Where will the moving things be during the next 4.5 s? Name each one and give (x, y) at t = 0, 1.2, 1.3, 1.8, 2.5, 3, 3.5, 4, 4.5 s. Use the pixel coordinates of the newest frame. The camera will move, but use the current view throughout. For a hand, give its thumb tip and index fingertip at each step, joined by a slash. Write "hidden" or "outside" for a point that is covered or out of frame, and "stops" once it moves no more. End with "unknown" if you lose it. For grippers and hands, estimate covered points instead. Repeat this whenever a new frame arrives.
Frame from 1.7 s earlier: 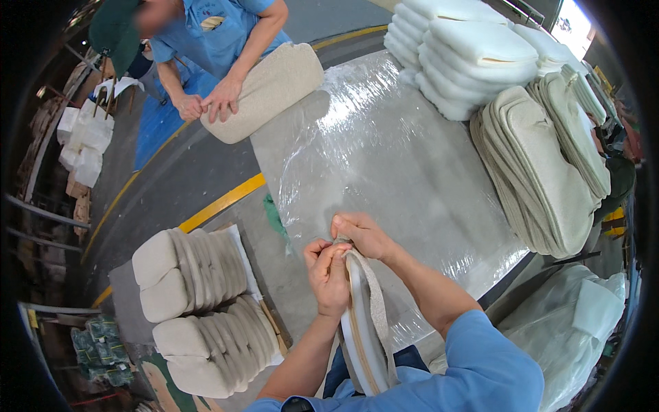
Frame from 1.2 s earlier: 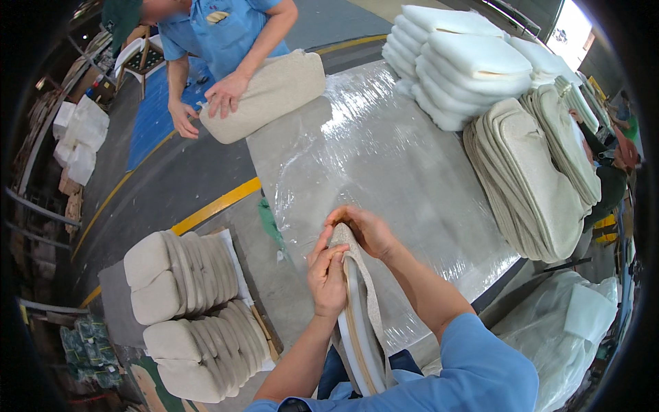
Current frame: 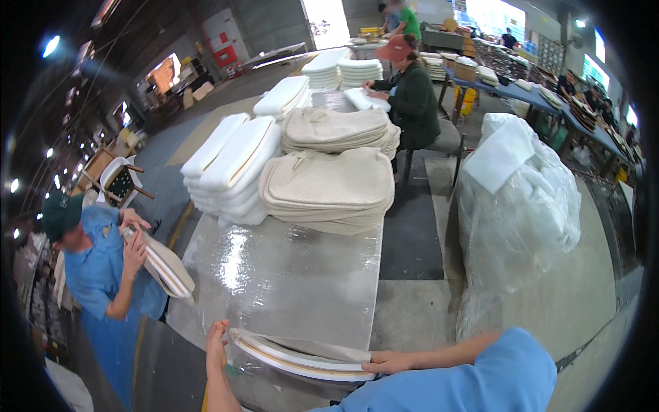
padded chair cushion with beige fabric cover: (301, 357) (338, 345) (336, 345) (332, 344) (330, 343) (330, 338) (320, 320) (317, 320) (327, 317)
left hand: (217, 320)/(230, 324) (326, 402)/(316, 371) (326, 383)/(322, 357) (318, 279)/(323, 282) (315, 273)/(315, 271) (315, 280)/(321, 283) (311, 287)/(315, 286) (312, 296)/(312, 295) (312, 284)/(312, 284)
right hand: (361, 365)/(359, 365) (354, 264)/(349, 257) (354, 267)/(349, 259) (332, 276)/(326, 274) (320, 272)/(321, 271) (324, 270)/(323, 274) (325, 284)/(324, 286) (319, 293)/(319, 291) (321, 282)/(317, 277)

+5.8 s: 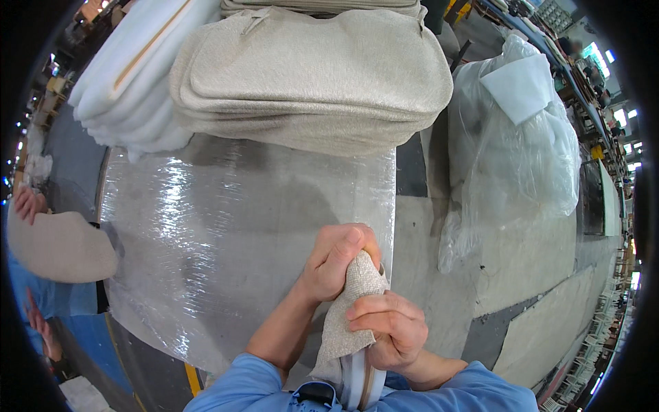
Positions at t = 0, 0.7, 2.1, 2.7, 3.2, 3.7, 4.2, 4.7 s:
padded chair cushion with beige fabric cover: (352, 332) (375, 352) (350, 326) (339, 308) (317, 313) (327, 326) (345, 325) (364, 324)
left hand: (352, 228)/(373, 264) (383, 235)/(394, 252) (370, 250)/(344, 197) (349, 206)/(340, 175) (310, 169)/(304, 152) (297, 195)/(297, 174) (330, 229)/(321, 201) (355, 244)/(339, 203)
right hand: (359, 323)/(353, 323) (380, 315)/(372, 317) (356, 183)/(338, 157) (367, 355)/(361, 333) (349, 383)/(339, 351) (354, 386)/(346, 361) (410, 349)/(414, 340) (409, 319)/(405, 307)

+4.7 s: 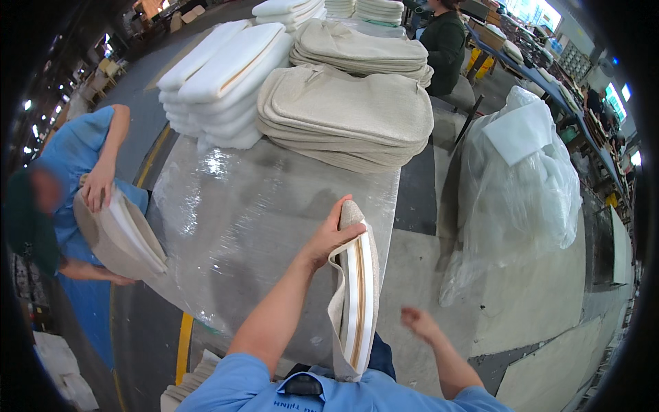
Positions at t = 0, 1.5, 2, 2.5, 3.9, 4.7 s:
padded chair cushion with beige fabric cover: (355, 288) (346, 275) (365, 281) (379, 292) (348, 301) (358, 292)
left hand: (354, 218)/(348, 198) (339, 183)/(352, 183) (311, 195)/(316, 195) (329, 356)/(314, 296) (382, 225)/(392, 218) (394, 224)/(397, 221)
right hand: (398, 320)/(397, 310) (383, 266)/(389, 245) (436, 333)/(408, 321) (456, 263)/(422, 255) (387, 242)/(395, 235) (397, 231)/(397, 236)

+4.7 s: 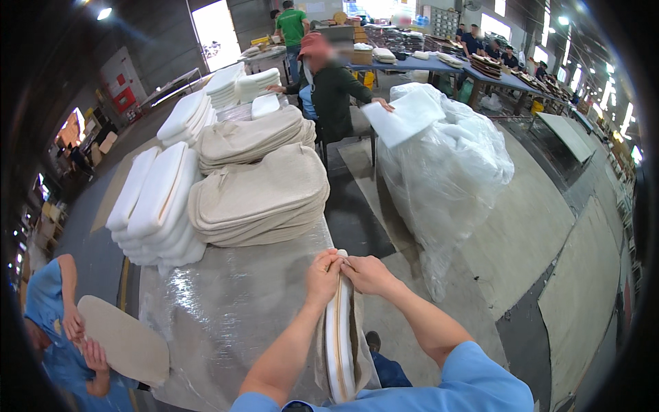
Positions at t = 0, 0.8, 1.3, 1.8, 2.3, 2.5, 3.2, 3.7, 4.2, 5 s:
padded chair cushion with beige fabric cover: (341, 328) (350, 328) (350, 324) (347, 333) (340, 331) (342, 337) (369, 348) (378, 356) (376, 361) (376, 367)
left hand: (341, 262)/(342, 259) (341, 274)/(344, 273) (342, 270)/(344, 269) (307, 352)/(305, 349) (325, 390)/(303, 368) (337, 393)/(314, 364) (355, 328)/(350, 325) (359, 333)/(346, 333) (361, 335)/(352, 335) (354, 336)/(349, 339)
right hand: (343, 266)/(348, 270) (348, 254)/(346, 256) (344, 258)/(338, 254) (388, 272)/(378, 268) (384, 289)/(377, 295) (368, 317)/(368, 322) (369, 333)/(356, 332) (381, 347)/(367, 344) (399, 344)/(389, 339) (387, 337)/(371, 340)

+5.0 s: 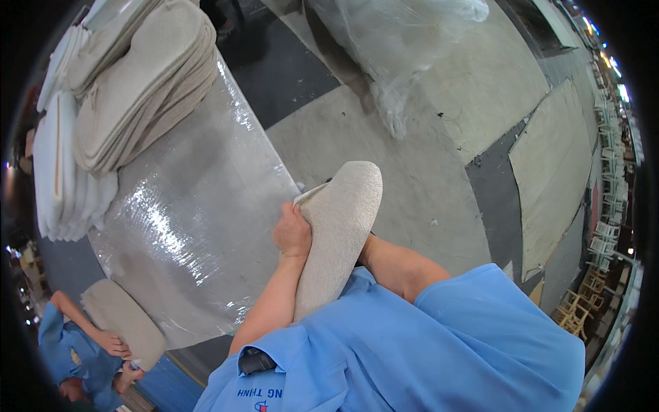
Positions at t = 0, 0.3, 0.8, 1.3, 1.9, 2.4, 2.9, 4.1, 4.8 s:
padded chair cushion with beige fabric cover: (336, 235) (331, 227) (333, 243) (354, 244) (331, 239) (320, 217) (324, 217) (313, 235) (321, 254)
left hand: (299, 205)/(294, 209) (299, 203)/(294, 206) (321, 194)/(305, 202) (335, 186)/(329, 187) (318, 206)/(307, 202) (284, 211)/(284, 221) (281, 213)/(279, 218) (300, 296)/(298, 283) (338, 274)/(326, 284)
right hand: (342, 192)/(324, 198) (341, 193)/(323, 201) (330, 217)/(311, 227) (347, 192)/(332, 198) (344, 190)/(329, 196) (343, 161)/(332, 166) (337, 194)/(328, 195) (308, 134)/(314, 126) (283, 229)/(266, 238)

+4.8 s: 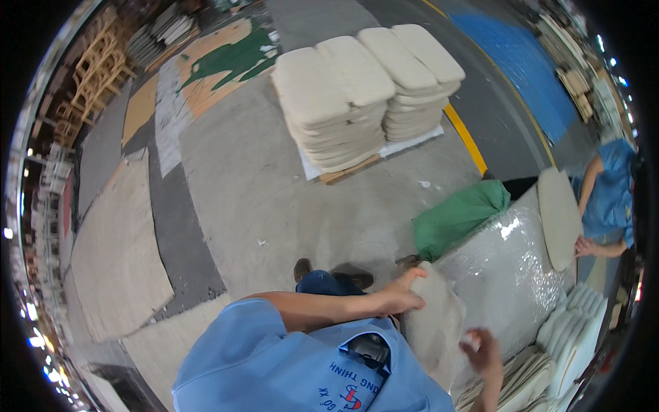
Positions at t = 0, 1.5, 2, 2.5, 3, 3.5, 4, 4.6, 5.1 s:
padded chair cushion with beige fabric cover: (435, 324) (323, 356) (320, 347) (371, 344) (363, 340) (431, 311) (436, 300) (426, 282) (423, 281)
left hand: (423, 306)/(426, 278) (310, 346)/(326, 311) (296, 333)/(312, 300) (355, 333)/(385, 291) (351, 316)/(360, 311) (412, 295)/(416, 299) (415, 272)/(417, 276) (415, 253)/(424, 255) (416, 254)/(422, 253)
right hand: (457, 350)/(467, 337) (121, 299)/(141, 264) (327, 285)/(336, 272) (387, 317)/(385, 298) (379, 319)/(375, 306) (435, 298)/(429, 293) (445, 271)/(443, 277) (446, 240)/(447, 247) (430, 227)/(436, 233)

